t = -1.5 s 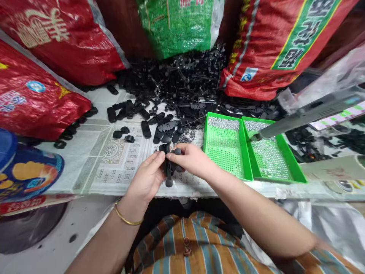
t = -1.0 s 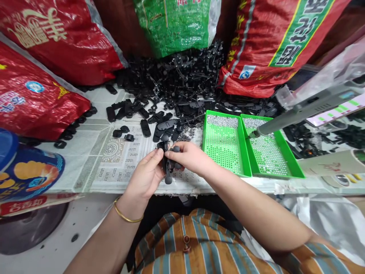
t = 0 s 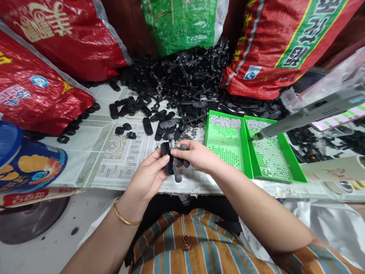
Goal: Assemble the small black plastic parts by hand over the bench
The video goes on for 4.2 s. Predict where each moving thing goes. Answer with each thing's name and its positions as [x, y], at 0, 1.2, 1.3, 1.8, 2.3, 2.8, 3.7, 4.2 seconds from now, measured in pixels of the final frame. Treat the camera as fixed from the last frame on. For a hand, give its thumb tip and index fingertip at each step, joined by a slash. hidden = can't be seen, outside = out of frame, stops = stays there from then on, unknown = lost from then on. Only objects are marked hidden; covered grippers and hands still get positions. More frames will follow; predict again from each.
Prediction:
black oblong plastic shell: [167, 156] [166, 154] [166, 154] [166, 155] [168, 157] [169, 159] [170, 166] [169, 167]
black plastic piece with round pads: [177, 160] [179, 156] [179, 155] [180, 156] [179, 157] [178, 159] [178, 166] [178, 168]
right hand: [170, 152]/[177, 156] [171, 149]/[177, 153] [172, 150]/[177, 153] [172, 151]/[176, 150] [172, 153]/[174, 147] [173, 155]/[176, 149] [172, 158]/[175, 155] [174, 159]/[176, 160]

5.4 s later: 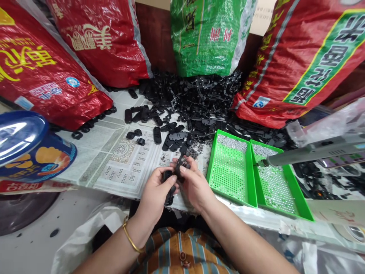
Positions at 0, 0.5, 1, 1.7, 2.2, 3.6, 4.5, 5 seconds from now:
black oblong plastic shell: [169, 187] [165, 189] [163, 182] [169, 183] [168, 180] [168, 174] [170, 172] [173, 171]
black plastic piece with round pads: [181, 168] [181, 174] [180, 185] [179, 185] [181, 185] [175, 179] [179, 173] [182, 170]
left hand: [178, 176]/[173, 170] [166, 170]/[170, 172] [172, 173]/[172, 174] [171, 171]/[169, 164] [169, 175]/[173, 166] [169, 171]/[172, 162] [171, 167]/[173, 160] [173, 163]/[176, 158]
right hand: [181, 166]/[183, 155] [177, 166]/[179, 168] [173, 176]/[176, 180] [172, 173]/[173, 178] [175, 172]/[174, 176] [170, 174]/[175, 168] [173, 170]/[177, 162] [176, 167]/[180, 159]

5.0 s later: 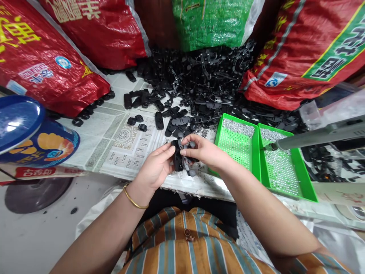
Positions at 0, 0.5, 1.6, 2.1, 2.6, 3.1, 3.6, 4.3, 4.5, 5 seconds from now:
left hand: [176, 148]/[180, 143] [177, 146]/[179, 140] [177, 143]/[177, 137] [178, 144]/[177, 137] [179, 144]/[178, 140] [186, 161]/[182, 137] [181, 164]/[182, 140] [182, 163]/[181, 141] [181, 156]/[183, 146] [181, 161]/[183, 146]
right hand: [180, 151]/[183, 144] [181, 151]/[184, 143] [181, 148]/[184, 142] [180, 149]/[186, 143] [179, 149]/[189, 146] [181, 146]/[191, 143] [180, 147]/[192, 144] [179, 151]/[191, 147] [179, 152]/[189, 149] [181, 154]/[187, 150]

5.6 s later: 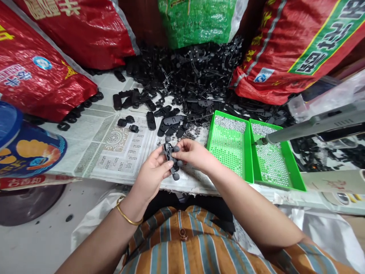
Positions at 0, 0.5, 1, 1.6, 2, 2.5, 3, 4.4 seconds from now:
black oblong plastic shell: [168, 156] [164, 155] [162, 152] [163, 151] [163, 149] [164, 149] [158, 146] [167, 154]
black plastic piece with round pads: [174, 161] [170, 158] [169, 157] [172, 156] [171, 155] [173, 155] [169, 151] [174, 159]
left hand: [176, 161]/[169, 145] [169, 156]/[166, 142] [164, 153]/[165, 139] [167, 152]/[166, 138] [167, 150]/[167, 138] [175, 155]/[166, 137] [171, 151]/[160, 134] [178, 158]/[168, 142]
right hand: [172, 155]/[178, 152] [167, 153]/[174, 156] [165, 149]/[172, 152] [169, 149]/[177, 154] [169, 149]/[177, 155] [169, 149]/[177, 150] [173, 160]/[178, 158] [174, 154]/[179, 154]

